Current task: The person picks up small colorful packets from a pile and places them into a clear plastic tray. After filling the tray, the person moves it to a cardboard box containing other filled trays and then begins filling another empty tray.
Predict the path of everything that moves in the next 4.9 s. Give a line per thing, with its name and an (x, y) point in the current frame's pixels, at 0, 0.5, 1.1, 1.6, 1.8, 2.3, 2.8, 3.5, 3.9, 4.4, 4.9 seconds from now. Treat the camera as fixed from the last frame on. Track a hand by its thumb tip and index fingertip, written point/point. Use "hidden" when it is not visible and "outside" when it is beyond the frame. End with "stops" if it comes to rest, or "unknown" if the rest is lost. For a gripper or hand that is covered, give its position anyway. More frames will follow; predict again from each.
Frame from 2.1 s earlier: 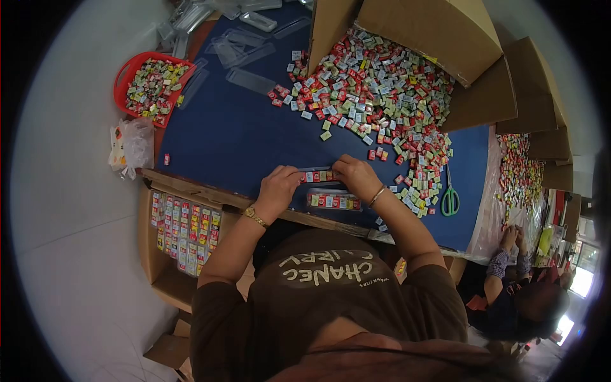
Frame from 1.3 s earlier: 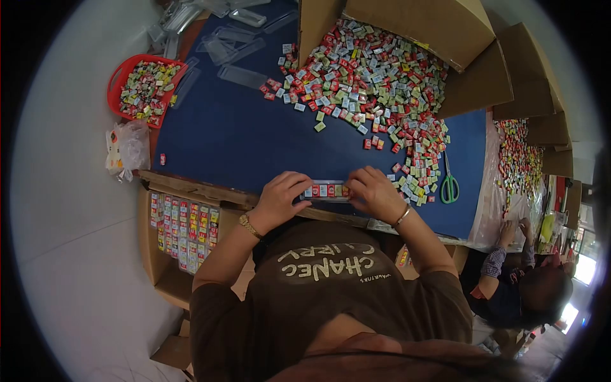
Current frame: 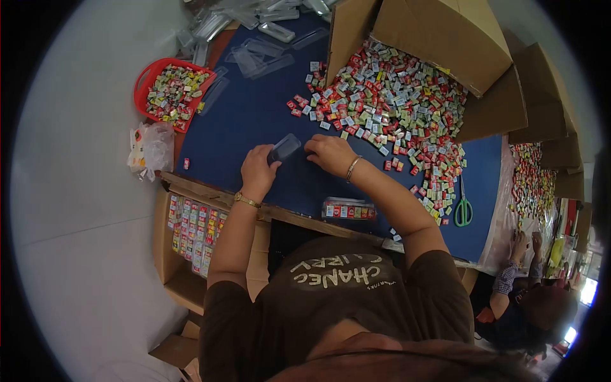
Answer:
clear plastic tray: (284, 149) (330, 183) (336, 179) stops
row of small colorful packets: hidden hidden hidden (342, 152) (344, 153) (329, 153) (342, 153) (339, 153) (344, 154) (347, 154) (353, 155)
left hand: (275, 162)/(271, 146) (329, 187)/(331, 175) (337, 154)/(334, 143) (341, 159)/(341, 147) (338, 161)/(339, 147) (326, 161)/(327, 149) (335, 156)/(334, 143) (326, 163)/(324, 149) (328, 165)/(329, 150) (333, 164)/(336, 149) (353, 161)/(355, 149)
right hand: (310, 158)/(310, 151) (353, 144)/(352, 138) (353, 135)/(349, 132) (351, 156)/(352, 149) (360, 152)/(359, 145) (338, 158)/(334, 147) (369, 141)/(365, 137) (360, 159)/(357, 147) (379, 151)/(377, 143) (370, 153)/(376, 151) (382, 149)/(381, 144)

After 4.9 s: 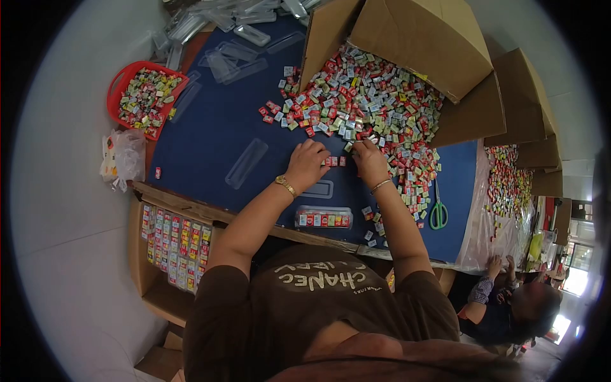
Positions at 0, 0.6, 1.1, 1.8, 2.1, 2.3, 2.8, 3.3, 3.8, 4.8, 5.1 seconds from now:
row of small colorful packets: (326, 161) (319, 162) (321, 164) (304, 164) (304, 164) (304, 164) (304, 164) (304, 164) (304, 164) (309, 163) (311, 163)
left hand: (326, 168)/(328, 156) (316, 168)/(318, 159) (316, 169)/(318, 157) (279, 165)/(277, 154) (282, 167)/(283, 157) (287, 173)/(287, 161) (286, 171)/(287, 158) (276, 169)/(280, 162) (283, 172)/(285, 162) (294, 176)/(298, 158) (298, 172)/(301, 157)
right hand: (355, 155)/(355, 150) (325, 164)/(326, 159) (330, 170)/(327, 158) (249, 116)/(240, 96) (380, 149)/(379, 142) (377, 166)/(377, 162) (366, 168)/(364, 164) (378, 151)/(379, 145) (361, 155)/(365, 151) (335, 170)/(330, 155) (334, 168)/(328, 154)

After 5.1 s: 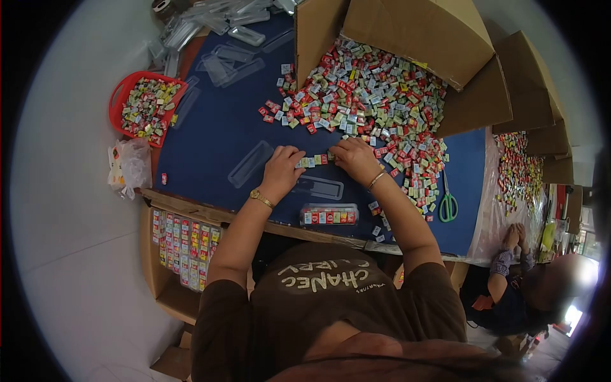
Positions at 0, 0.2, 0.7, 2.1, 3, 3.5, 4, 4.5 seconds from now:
clear plastic tray: (319, 187) (319, 187) (314, 188) (320, 168) (330, 217) stops
row of small colorful packets: (315, 160) (317, 160) (314, 185) (319, 167) (329, 215) (328, 217) (333, 212) (338, 209)
left hand: (302, 170)/(303, 155) (304, 168)/(306, 156) (298, 190)/(301, 178) (299, 175)/(300, 166) (313, 230)/(317, 211) (316, 229)/(314, 198) (321, 214)/(323, 206) (329, 211)/(330, 205)
right hand: (338, 163)/(331, 151) (336, 163)/(330, 151) (332, 191)/(328, 181) (343, 171)/(345, 167) (350, 228)/(350, 216) (348, 233)/(346, 203) (343, 216)/(334, 204) (345, 212)/(341, 205)

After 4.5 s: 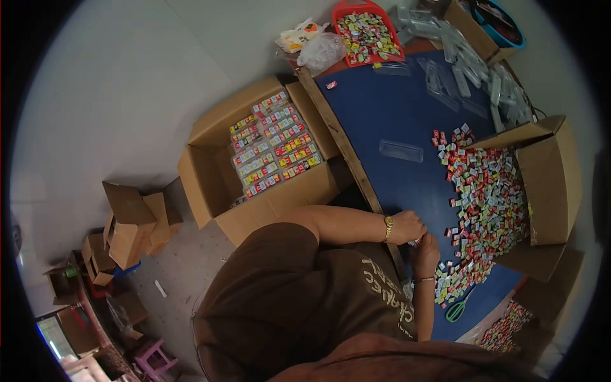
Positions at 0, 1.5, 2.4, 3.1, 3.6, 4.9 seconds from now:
stack of filled clear trays: (412, 240) (247, 134) (246, 131) hidden hidden hidden
clear plastic tray: (413, 239) (247, 132) (246, 130) hidden hidden hidden
clear plastic tray: (401, 152) (401, 152) (401, 152) (398, 181) (414, 237) (414, 237)
row of small colorful packets: (413, 239) (247, 132) (246, 130) hidden hidden hidden
left hand: (409, 234)/(415, 231) (247, 147)/(246, 147) (248, 135)/(245, 134) (400, 191)/(405, 182) (432, 208)/(440, 202) (427, 214)/(427, 210)
right hand: (417, 245)/(422, 238) (373, 188)/(372, 180) (374, 188)/(373, 181) (429, 240)/(430, 235) (447, 202)/(455, 186) (435, 215)/(438, 207)

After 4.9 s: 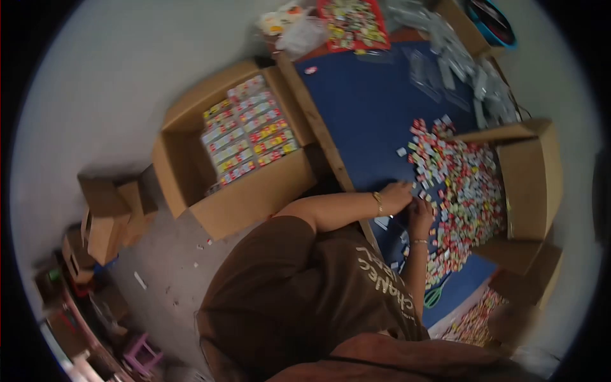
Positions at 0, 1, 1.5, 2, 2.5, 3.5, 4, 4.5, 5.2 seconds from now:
left hand: (404, 204)/(404, 200) (407, 188)/(414, 183) (399, 206)/(412, 198) (401, 207)/(414, 202) (396, 200)/(408, 194) (394, 204)/(410, 198) (396, 207)/(409, 203) stops
right hand: (411, 205)/(415, 197) (425, 204)/(430, 197) (409, 220)/(417, 210) (418, 217)/(426, 209) (425, 210)/(429, 206) (407, 218)/(417, 207) (407, 218)/(415, 210) (423, 213)/(428, 205) (413, 219)/(416, 210)

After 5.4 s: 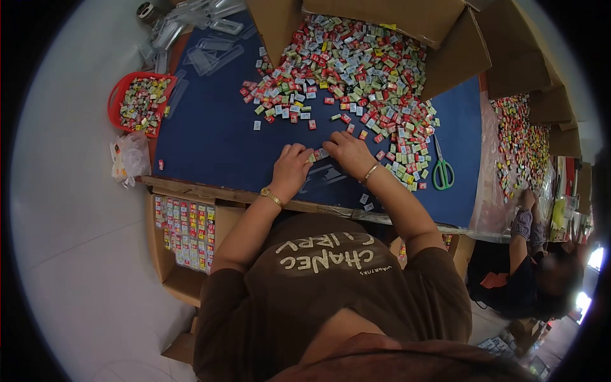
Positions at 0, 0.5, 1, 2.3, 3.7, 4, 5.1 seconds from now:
clear plastic tray: (324, 178) (322, 176) (315, 177) (325, 194) stops
row of small colorful packets: (318, 155) (322, 175) (314, 177) (325, 195) stops
clear plastic tray: hidden hidden hidden (209, 138) (241, 168) (245, 171) (307, 168)
clear plastic tray: hidden hidden hidden (212, 134) (218, 148) stops
left hand: (309, 165)/(313, 151) (306, 185)/(307, 178) (265, 153)/(263, 151) (242, 136)/(230, 126) (238, 175)/(233, 167) (242, 182)/(238, 172) (306, 139)/(307, 125)
right hand: (333, 153)/(327, 145) (342, 176)/(340, 172) (332, 184)/(328, 170) (300, 138)/(296, 131) (327, 152)/(327, 149) (324, 155)/(325, 152) (318, 132)/(314, 123)

